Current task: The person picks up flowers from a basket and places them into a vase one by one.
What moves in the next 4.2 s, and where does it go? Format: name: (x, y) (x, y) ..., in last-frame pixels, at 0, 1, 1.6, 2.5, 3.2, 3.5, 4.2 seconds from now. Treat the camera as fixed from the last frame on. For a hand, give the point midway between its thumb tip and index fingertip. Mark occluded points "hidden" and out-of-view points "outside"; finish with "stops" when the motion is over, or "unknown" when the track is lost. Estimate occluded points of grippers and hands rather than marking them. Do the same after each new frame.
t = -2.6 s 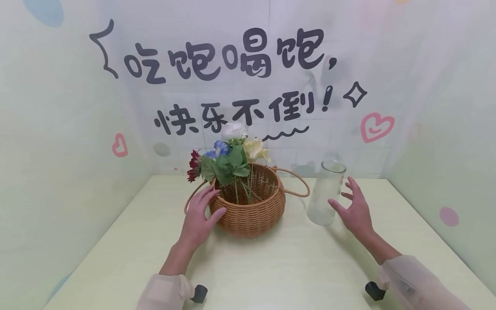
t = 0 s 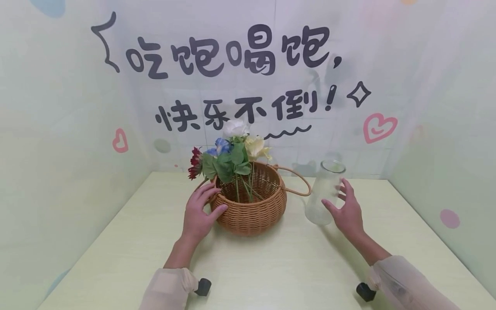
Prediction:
right hand: (325, 189) (328, 189) (304, 183) (281, 167) (270, 154) (262, 152) (253, 150)

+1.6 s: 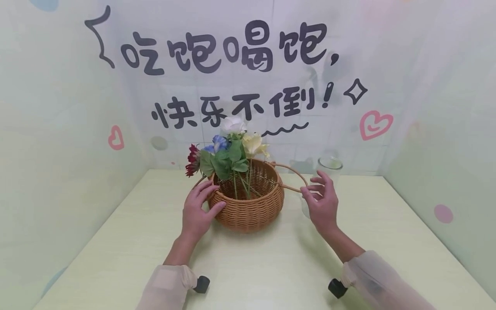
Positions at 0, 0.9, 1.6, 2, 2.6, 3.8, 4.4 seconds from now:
right hand: (302, 180) (279, 164) (268, 151) (260, 149) (251, 147) (244, 157) (243, 160)

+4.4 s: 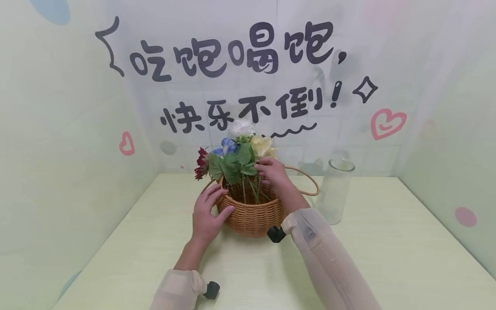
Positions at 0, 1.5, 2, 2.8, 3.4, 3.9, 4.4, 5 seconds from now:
yellow artificial flower: (263, 147) (264, 149) (266, 146) (262, 136) (266, 121) (275, 120) (291, 114) (310, 106)
right hand: (250, 163) (247, 167) (251, 167) (251, 161) (256, 157) (257, 156) (268, 149) (285, 145)

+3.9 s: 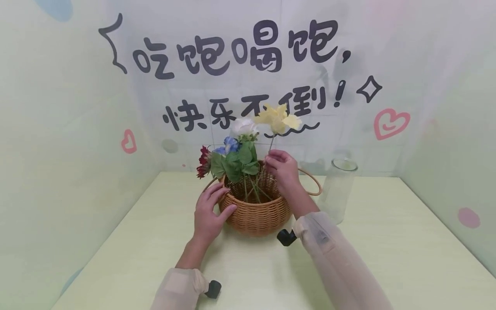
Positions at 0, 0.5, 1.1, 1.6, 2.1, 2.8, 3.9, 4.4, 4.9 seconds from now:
yellow artificial flower: (278, 119) (295, 112) (315, 105) (352, 90) (381, 77) (404, 68) (399, 92) (384, 110) (375, 117)
right hand: (260, 155) (271, 148) (288, 144) (318, 132) (344, 118) (362, 113) (367, 134) (357, 147) (350, 151)

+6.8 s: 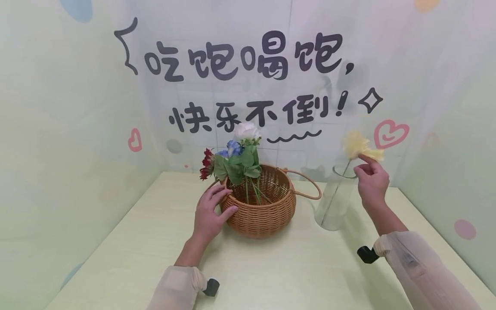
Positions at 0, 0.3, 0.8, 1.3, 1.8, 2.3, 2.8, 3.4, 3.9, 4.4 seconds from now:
right hand: (349, 161) (349, 165) (350, 172) (347, 179) (327, 181) (299, 177) (285, 171) (270, 162) (262, 160) (259, 165)

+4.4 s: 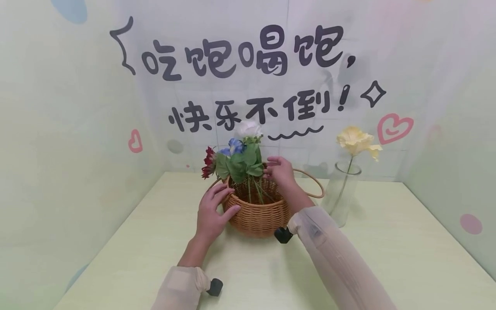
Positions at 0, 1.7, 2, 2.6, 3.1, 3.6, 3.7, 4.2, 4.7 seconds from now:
white rose with green leaves: (249, 129) (249, 129) (249, 129) (250, 130) (248, 129) (250, 129) (250, 129) (252, 123) (252, 119)
right hand: (260, 163) (256, 170) (256, 173) (255, 176) (255, 173) (254, 173) (254, 173) (253, 171) (255, 168)

